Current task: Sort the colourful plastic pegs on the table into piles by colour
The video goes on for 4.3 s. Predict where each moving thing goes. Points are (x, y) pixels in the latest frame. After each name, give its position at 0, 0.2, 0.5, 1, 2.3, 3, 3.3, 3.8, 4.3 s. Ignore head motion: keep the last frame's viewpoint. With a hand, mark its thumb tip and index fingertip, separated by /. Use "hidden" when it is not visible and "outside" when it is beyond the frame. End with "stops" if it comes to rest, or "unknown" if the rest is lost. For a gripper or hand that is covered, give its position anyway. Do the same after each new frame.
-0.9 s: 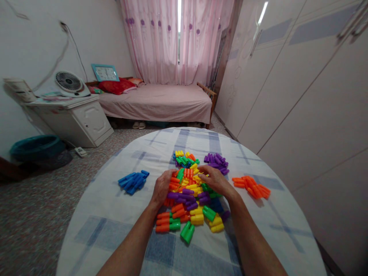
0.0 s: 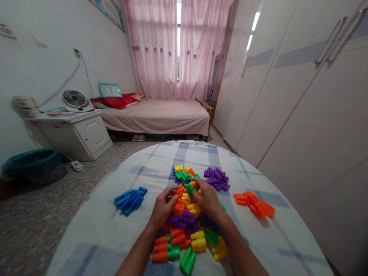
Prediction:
green peg block: (190, 190) (197, 184) (218, 178) (207, 189) (184, 193) stops
right hand: (196, 193)/(191, 181) (203, 184)/(200, 176) (222, 177)/(221, 170) (211, 185)/(206, 177) (195, 200)/(189, 190) (190, 197)/(185, 189) (187, 200)/(183, 190) (190, 198)/(185, 189) (192, 198)/(186, 191)

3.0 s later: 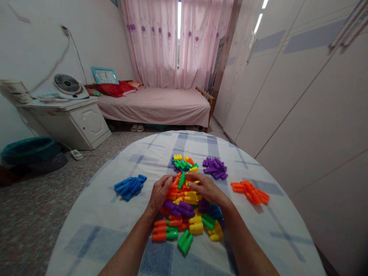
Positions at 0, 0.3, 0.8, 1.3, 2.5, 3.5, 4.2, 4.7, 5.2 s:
orange peg block: hidden hidden hidden hidden hidden (201, 174) (271, 189) (253, 187) (251, 188)
left hand: (173, 178)/(178, 177) (172, 178)/(178, 178) (177, 182)/(175, 177) (175, 181)/(175, 177) (169, 180)/(170, 172) (172, 179)/(170, 173) (168, 180)/(167, 171) (171, 179)/(168, 171) (175, 183)/(174, 174)
right hand: (189, 184)/(184, 177) (186, 187)/(182, 177) (188, 185)/(184, 177) (190, 185)/(185, 179) (188, 191)/(185, 184) (207, 173)/(204, 173) (270, 191)/(272, 187) (257, 186)/(256, 182) (220, 189)/(217, 182)

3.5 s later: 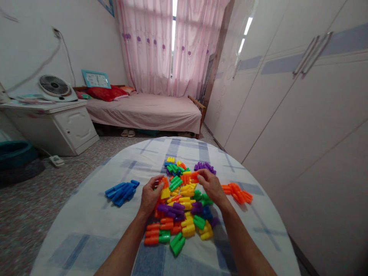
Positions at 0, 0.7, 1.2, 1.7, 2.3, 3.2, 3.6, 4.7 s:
orange peg block: (193, 177) (255, 189) (239, 188) (237, 189) (237, 189) (237, 189) (237, 189) hidden
orange peg block: (164, 182) (164, 181) (165, 180) (168, 183) (170, 182) (186, 179) (187, 182) (230, 181)
left hand: (166, 182)/(164, 177) (162, 184)/(161, 175) (165, 183)/(163, 175) (169, 186)/(168, 178) (168, 186)/(168, 177) (171, 186)/(173, 182) stops
right hand: (199, 176)/(196, 176) (254, 191)/(256, 188) (243, 187)/(242, 184) (211, 191)/(208, 185) (198, 200)/(195, 191) (191, 183)/(189, 177) (187, 182)/(184, 180) (235, 180)/(230, 178)

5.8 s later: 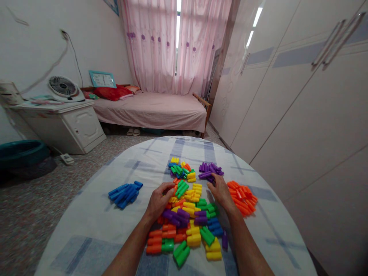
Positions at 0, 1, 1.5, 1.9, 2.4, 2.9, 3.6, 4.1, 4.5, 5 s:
orange peg block: (187, 167) (186, 167) (183, 167) (183, 168) (205, 181) (208, 188) (209, 191) (207, 193) (208, 195) (243, 184)
right hand: (210, 182)/(210, 173) (186, 169)/(188, 162) (187, 170)/(186, 164) (184, 171)/(183, 167) (204, 183)/(203, 180) (206, 190)/(206, 186) (205, 193)/(207, 185) (207, 195)/(205, 187) (207, 196)/(206, 191) (241, 183)/(240, 179)

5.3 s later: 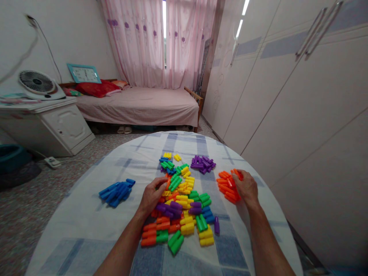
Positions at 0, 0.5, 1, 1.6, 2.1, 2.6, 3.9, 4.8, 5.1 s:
orange peg block: (237, 175) (238, 178) (240, 178) (246, 185) stops
orange peg block: hidden hidden (166, 183) (167, 184) (168, 189) (171, 191) (181, 189) (231, 177) (233, 177)
left hand: (167, 184)/(169, 181) (167, 184)/(169, 181) (163, 181)/(166, 179) (164, 180)/(169, 177) (156, 178)/(165, 177) (168, 186)/(170, 178) (170, 188)/(174, 186) (162, 186)/(166, 183) (162, 183)/(164, 180)
right hand: (235, 173)/(235, 171) (236, 176)/(235, 173) (238, 176)/(237, 173) (212, 175)/(210, 170) (196, 185)/(193, 181) (182, 202)/(178, 195) (184, 191)/(182, 187) (232, 177)/(227, 175) (233, 178)/(230, 175)

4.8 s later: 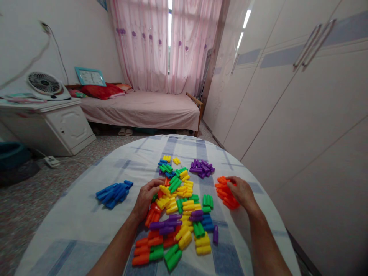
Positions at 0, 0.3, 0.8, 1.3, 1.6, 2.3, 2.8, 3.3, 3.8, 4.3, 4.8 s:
orange peg block: (229, 182) (231, 182) (238, 178) stops
orange peg block: hidden hidden hidden (167, 185) (161, 189) (163, 185) (169, 190) (184, 184) (232, 182) (230, 183) (229, 185)
left hand: (159, 188)/(164, 186) (159, 186)/(162, 183) (166, 188)/(169, 182) (167, 187)/(172, 187) (167, 189)/(170, 187) (162, 186)/(161, 179) (166, 189)/(166, 183) (167, 188)/(167, 182) (162, 183)/(162, 180) stops
right hand: (230, 182)/(226, 180) (231, 183)/(228, 180) (204, 184)/(202, 179) (185, 194)/(183, 188) (182, 198)/(181, 191) (182, 196)/(180, 188) (178, 196)/(176, 185) (191, 186)/(187, 181) (232, 179)/(228, 178) (226, 178)/(224, 175) (206, 194)/(204, 189)

